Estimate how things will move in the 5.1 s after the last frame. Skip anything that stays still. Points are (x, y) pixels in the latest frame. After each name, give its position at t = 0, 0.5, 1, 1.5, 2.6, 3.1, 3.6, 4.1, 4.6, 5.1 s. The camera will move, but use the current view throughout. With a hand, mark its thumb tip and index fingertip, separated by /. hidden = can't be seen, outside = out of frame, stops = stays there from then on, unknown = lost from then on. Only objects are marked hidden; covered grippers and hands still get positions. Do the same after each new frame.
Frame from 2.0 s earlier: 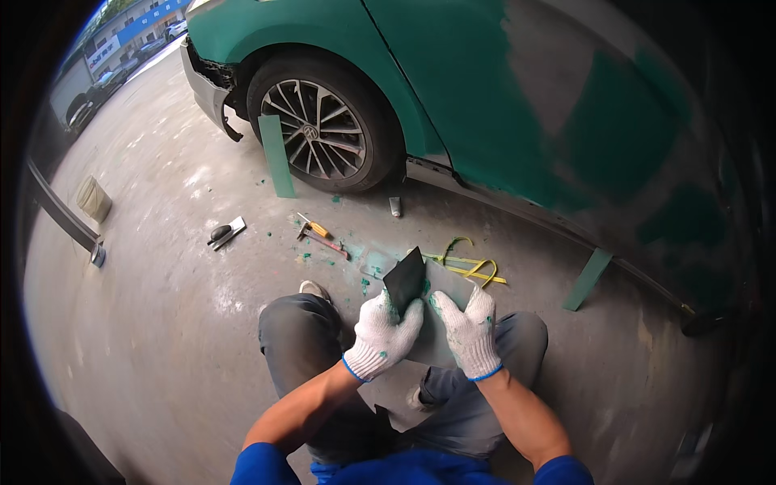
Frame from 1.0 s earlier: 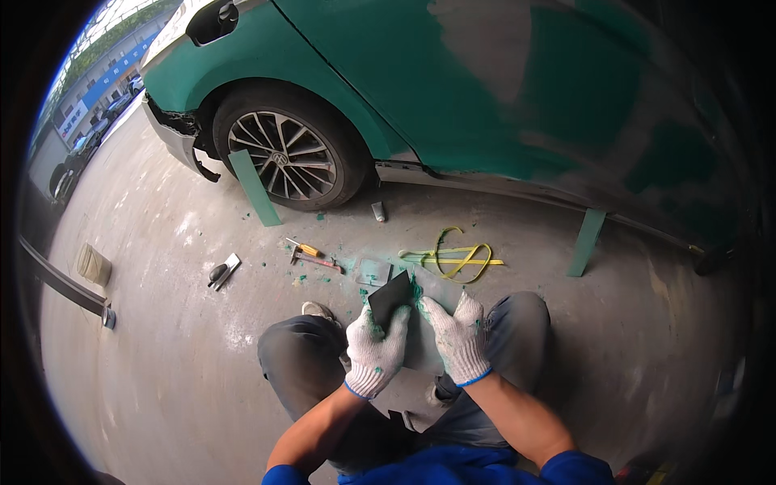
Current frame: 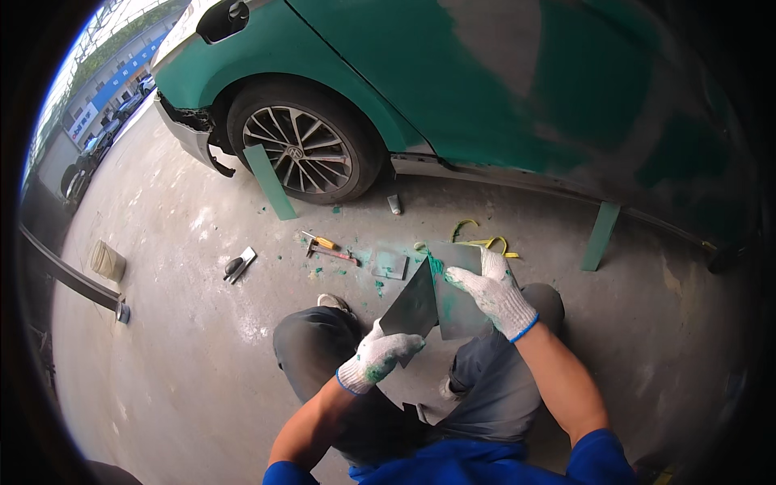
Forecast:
dark metal putty scraper: (411, 310) (412, 313) (405, 339) (407, 351) (421, 293) (427, 286) (427, 325) (439, 297) (388, 259) (420, 285)
silver metal scraper with green putty: (461, 289) (459, 287) (442, 319) (441, 335) (470, 291) (463, 295) (445, 306) (460, 275) (444, 288) (448, 293)
left hand: (417, 341)/(421, 324) (416, 349)/(417, 334) (415, 359)/(422, 347) (424, 366)/(434, 342) (407, 286)/(429, 297) (436, 308)/(423, 290) (440, 328)/(431, 326) (441, 313)/(439, 286) (403, 271)/(392, 260) (427, 304)/(412, 298)
right hand: (457, 270)/(456, 256) (448, 268)/(451, 266) (428, 302)/(431, 289) (430, 325)/(430, 303) (464, 276)/(457, 261) (446, 281)/(449, 267) (432, 303)/(438, 279) (464, 247)/(450, 250) (441, 268)/(437, 250) (438, 281)/(448, 270)

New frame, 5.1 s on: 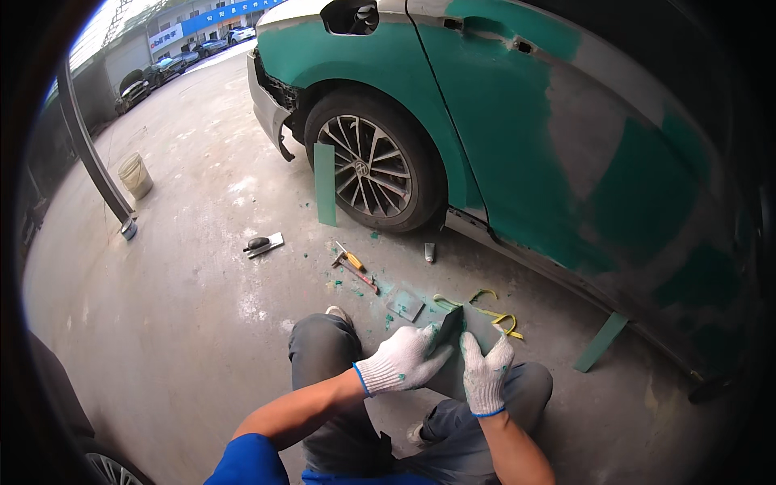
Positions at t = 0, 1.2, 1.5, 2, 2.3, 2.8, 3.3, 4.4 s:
dark metal putty scraper: (447, 332) (438, 351) (437, 335) (422, 339) (438, 332) (468, 318) (458, 315) (441, 385)
silver metal scraper with green putty: (470, 347) (485, 336) (486, 336) (452, 357) (443, 356) (493, 341) (473, 351) (491, 338)
left hand: (449, 350)/(436, 341) (445, 353)/(446, 334) (436, 358)/(442, 328) (434, 353)/(440, 340) (426, 332)/(433, 343) (446, 345)/(452, 306) (459, 335)/(462, 311) (452, 367)/(449, 363)
right hand: (467, 334)/(476, 327) (481, 322)/(482, 309) (487, 316)/(495, 308) (449, 343)/(456, 332) (448, 336)/(462, 319) (500, 316)/(492, 306) (482, 327)/(482, 309) (492, 317)/(495, 309)

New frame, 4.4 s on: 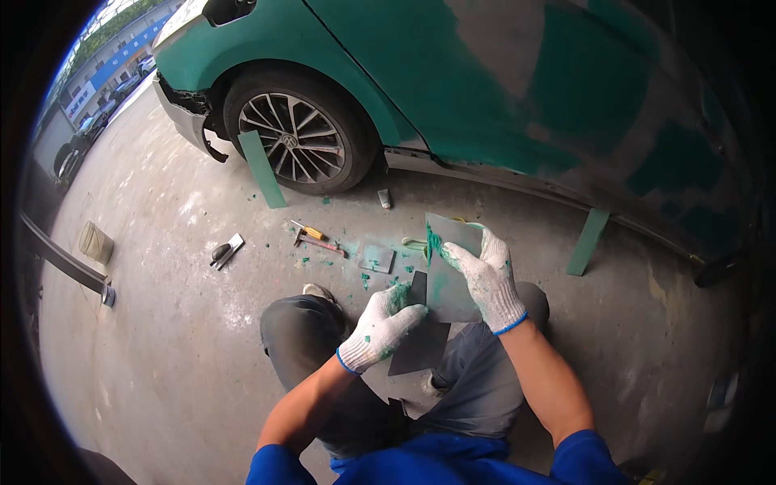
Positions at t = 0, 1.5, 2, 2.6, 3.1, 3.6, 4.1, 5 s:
dark metal putty scraper: (418, 333) (438, 303) (408, 354) (411, 347) (413, 306) (389, 292) (410, 297) (421, 307)
silver metal scraper with green putty: (455, 269) (465, 292) (443, 330) (437, 327) (459, 281) (425, 343) (447, 347) (439, 349)
left hand: (423, 311)/(420, 308) (447, 310)/(434, 281) (419, 336)/(421, 344) (423, 335)/(414, 335) (406, 294)/(405, 298) (379, 278)/(380, 280) (407, 280)/(405, 282) (420, 296)/(410, 298)
right hand: (448, 245)/(450, 236) (454, 277)/(453, 262) (434, 321)/(431, 309) (429, 305)/(431, 294) (461, 271)/(465, 260) (429, 320)/(430, 318) (419, 310)/(395, 346) (402, 310)/(388, 330)

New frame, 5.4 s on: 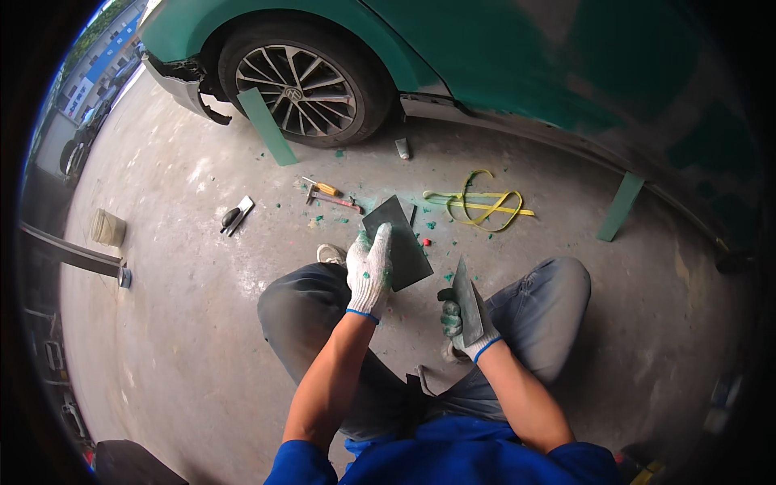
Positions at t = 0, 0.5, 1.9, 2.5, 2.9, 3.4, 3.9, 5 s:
dark metal putty scraper: (399, 244) (450, 283) (398, 254) (415, 227) (429, 232) (414, 237) (432, 269) (416, 265)
silver metal scraper with green putty: (468, 302) (471, 310) (489, 269) (432, 259) (476, 240) (466, 234) (473, 247) (474, 253)
left hand: (382, 228)/(382, 237) (455, 297)/(444, 282) (383, 240)/(388, 250) (429, 262)/(424, 260) (427, 260)/(409, 220) (431, 256)/(423, 245) (445, 287)/(433, 283) (434, 277)/(429, 267)
right hand: (462, 272)/(441, 294) (472, 286)/(463, 280) (499, 245)/(492, 244) (451, 272)/(461, 243) (467, 256)/(464, 247) (454, 252)/(455, 238) (458, 273)/(468, 268) (456, 270)/(462, 262)

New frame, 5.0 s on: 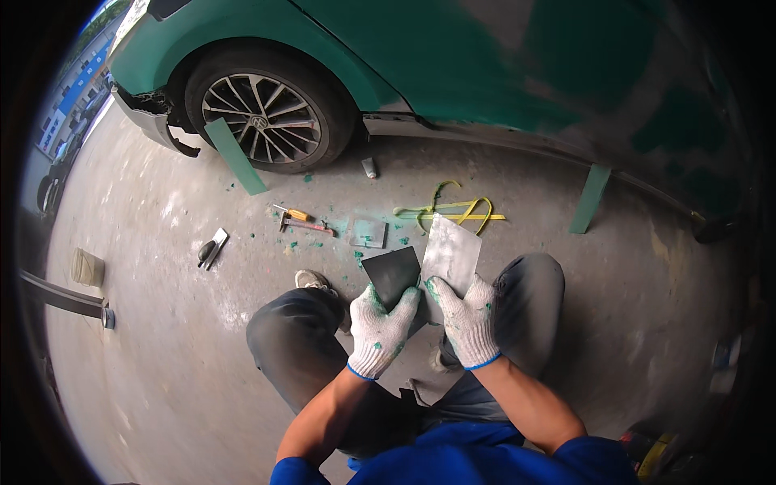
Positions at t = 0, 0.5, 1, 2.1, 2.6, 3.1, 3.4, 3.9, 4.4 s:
dark metal putty scraper: (394, 281) (411, 298) (422, 298) (417, 361) (425, 357) (421, 322) (410, 286) (395, 293) (400, 294)
silver metal scraper with green putty: (449, 263) (450, 264) (463, 253) (437, 287) (450, 274) (448, 258) (456, 229) (416, 254) (414, 252)
left hand: (412, 291)/(406, 282) (426, 309)/(419, 304) (420, 303)/(422, 292) (423, 323)/(427, 322) (426, 319)/(427, 298) (415, 296)/(418, 289) (409, 311)/(400, 269) (402, 304)/(400, 269) (404, 306)/(411, 280)
right hand: (433, 282)/(438, 274) (437, 291)/(448, 287) (448, 276)/(454, 270) (432, 309)/(439, 297) (438, 298)/(449, 296) (458, 275)/(453, 264) (453, 247)/(456, 236) (419, 268)/(435, 261) (423, 263)/(440, 257)

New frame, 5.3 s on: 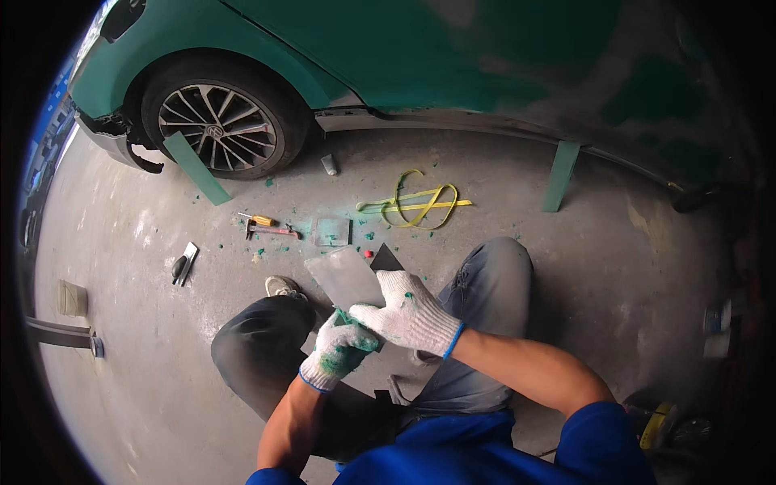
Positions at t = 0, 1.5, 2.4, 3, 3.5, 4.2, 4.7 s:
dark metal putty scraper: (378, 276) (393, 346) (385, 310) (382, 305) (391, 281) (370, 283) (376, 312)
silver metal scraper with green putty: (348, 285) (394, 268) (405, 241) (408, 241) (407, 251) (408, 227) (398, 266)
left hand: (362, 331)/(372, 303) (397, 334)/(401, 328) (385, 341)/(390, 302) (388, 316)/(390, 281) (360, 287)/(389, 247) (375, 278)/(368, 259) (385, 298)/(380, 290)
right hand: (360, 301)/(378, 288) (395, 288)/(407, 270) (387, 271)/(395, 262) (390, 268)/(393, 259) (409, 251)/(396, 256) (406, 239)/(401, 229) (389, 283)/(399, 275)

